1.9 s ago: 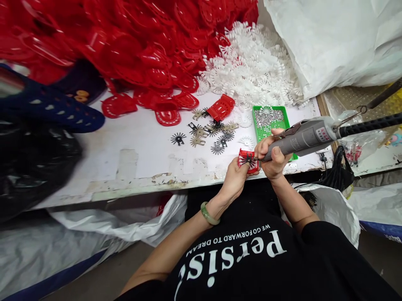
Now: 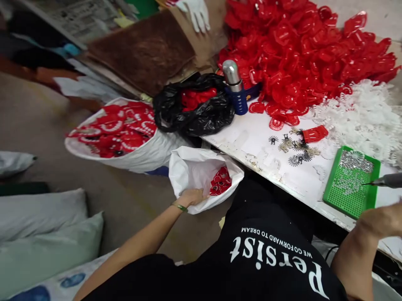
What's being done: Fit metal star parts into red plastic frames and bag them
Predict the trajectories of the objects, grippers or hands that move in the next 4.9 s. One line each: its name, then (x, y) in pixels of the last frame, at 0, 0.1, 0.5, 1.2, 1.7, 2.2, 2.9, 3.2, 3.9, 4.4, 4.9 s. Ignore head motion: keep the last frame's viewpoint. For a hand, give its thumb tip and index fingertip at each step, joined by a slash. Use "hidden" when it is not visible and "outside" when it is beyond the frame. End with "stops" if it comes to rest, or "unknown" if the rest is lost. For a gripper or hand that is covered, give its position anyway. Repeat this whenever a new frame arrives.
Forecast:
red plastic frame: hidden hidden hidden hidden hidden (289, 149) (303, 172) (304, 175) (288, 158) (293, 161) (298, 167)
white plastic fan insert: hidden hidden hidden hidden hidden hidden (307, 179) (301, 178) (285, 164) (291, 168) (296, 172)

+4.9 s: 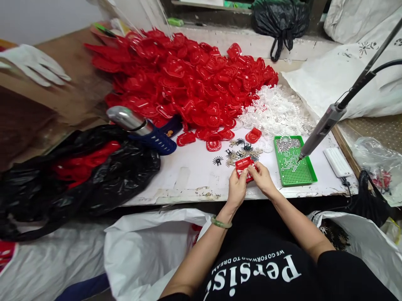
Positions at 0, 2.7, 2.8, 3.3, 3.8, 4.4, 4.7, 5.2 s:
grey electric screwdriver: (322, 130) hidden (308, 143) (303, 149) (306, 156) (310, 152) (307, 152) (306, 153)
red plastic frame: (245, 168) (265, 174) (265, 175) (264, 176) (264, 176) (270, 175) stops
left hand: (248, 168)/(247, 164) (270, 175)/(268, 173) (269, 175)/(267, 174) (268, 176)/(266, 175) (270, 176)/(267, 174) (275, 176)/(274, 172) stops

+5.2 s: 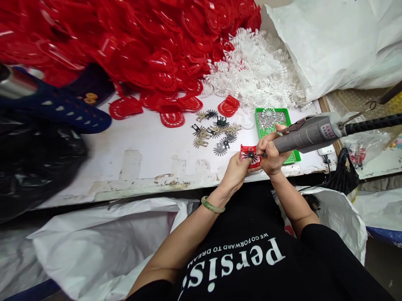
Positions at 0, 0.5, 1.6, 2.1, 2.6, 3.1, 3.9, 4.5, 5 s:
grey electric screwdriver: (303, 136) (301, 131) (298, 132) (298, 132) (304, 129) (303, 118) (299, 120) (303, 121) (299, 121)
red plastic frame: (250, 156) (251, 157) (249, 155) (250, 155) (246, 155) (243, 151) (239, 147) (240, 150) (243, 152)
dark metal star part: (251, 156) (252, 156) (249, 154) (250, 154) (246, 154) (242, 152) (241, 148) (241, 151) (243, 152)
left hand: (256, 158)/(255, 153) (256, 159)/(256, 153) (254, 157)/(254, 152) (255, 157)/(255, 151) (252, 156)/(249, 149) (250, 151)/(248, 151) (244, 152)/(248, 152) (243, 154)/(245, 147) (244, 156)/(247, 145)
right hand: (268, 143)/(267, 129) (266, 140)/(263, 128) (264, 139)/(263, 125) (264, 138)/(261, 127) (270, 134)/(268, 122) (266, 126)/(262, 116) (262, 128)/(264, 108) (265, 128)/(263, 116) (263, 132)/(263, 121)

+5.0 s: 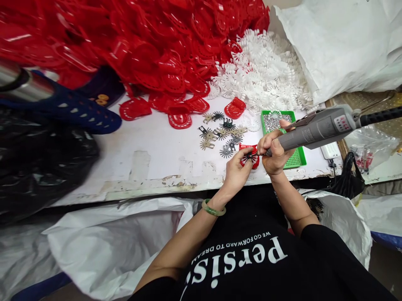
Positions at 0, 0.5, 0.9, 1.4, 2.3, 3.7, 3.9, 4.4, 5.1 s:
grey electric screwdriver: (310, 130) (306, 130) (307, 131) (306, 134) (320, 130) (326, 144) (326, 146) (319, 145) (314, 149)
red plastic frame: (249, 156) (249, 154) (249, 155) (252, 159) (247, 157) (247, 160) (248, 161) (249, 162) (251, 165)
left hand: (250, 159)/(253, 149) (250, 161)/(254, 149) (251, 161)/(255, 151) (255, 162)/(257, 153) (254, 159)/(253, 157) (249, 164)/(252, 153) (251, 165)/(252, 153) (252, 166)/(254, 153) (254, 169)/(257, 157)
right hand: (273, 140)/(273, 128) (271, 139)/(269, 128) (270, 139)/(267, 126) (266, 143)/(266, 125) (280, 136)/(275, 128) (279, 146)/(273, 136) (278, 146)/(273, 136) (275, 146)/(272, 134) (265, 155)/(268, 139)

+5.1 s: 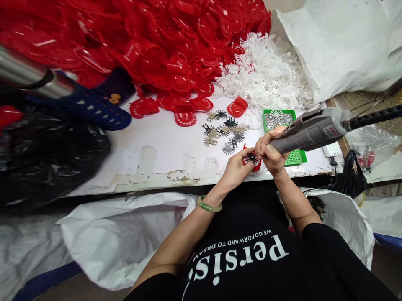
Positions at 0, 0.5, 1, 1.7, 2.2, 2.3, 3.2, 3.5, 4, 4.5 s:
grey electric screwdriver: (308, 134) (331, 118) (333, 108) (319, 41) stops
red plastic frame: (252, 159) (227, 168) (129, 238) hidden hidden hidden hidden hidden hidden hidden
red plastic frame: hidden hidden hidden hidden (205, 143) (208, 142) (215, 139) (207, 148) (209, 142) (210, 145)
white plastic fan insert: hidden hidden hidden hidden (258, 128) (253, 131) (219, 147) (208, 156) hidden hidden
dark metal star part: (251, 157) (226, 169) hidden hidden hidden hidden hidden hidden hidden hidden
left hand: (255, 163)/(258, 152) (226, 173)/(234, 165) (171, 155)/(166, 157) unknown
right hand: (265, 146)/(268, 133) (289, 142)/(284, 120) (294, 119)/(303, 112) (258, 127)/(257, 121) (259, 125)/(260, 126) (254, 128)/(256, 130) (216, 140)/(224, 134) (207, 149)/(216, 151) (212, 147)/(215, 147) (213, 147)/(218, 150)

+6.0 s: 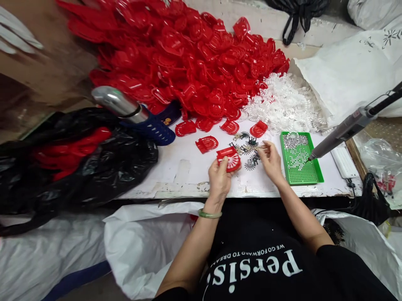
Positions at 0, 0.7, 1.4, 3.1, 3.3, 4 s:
grey electric screwdriver: (340, 134) (340, 134) (340, 134) hidden (323, 144) (320, 149)
red plastic frame: (229, 159) (240, 164) (240, 161) (268, 174) stops
white plastic fan insert: (232, 161) (241, 166) (240, 164) (269, 177) stops
brass-coloured metal star part: hidden hidden (261, 167) (267, 174) stops
left hand: (230, 155)/(230, 155) (238, 158)/(241, 159) (234, 153)/(240, 154) (273, 174)/(269, 171) stops
right hand: (257, 150)/(258, 144) (268, 135)/(264, 136) (262, 165)/(264, 164) unknown

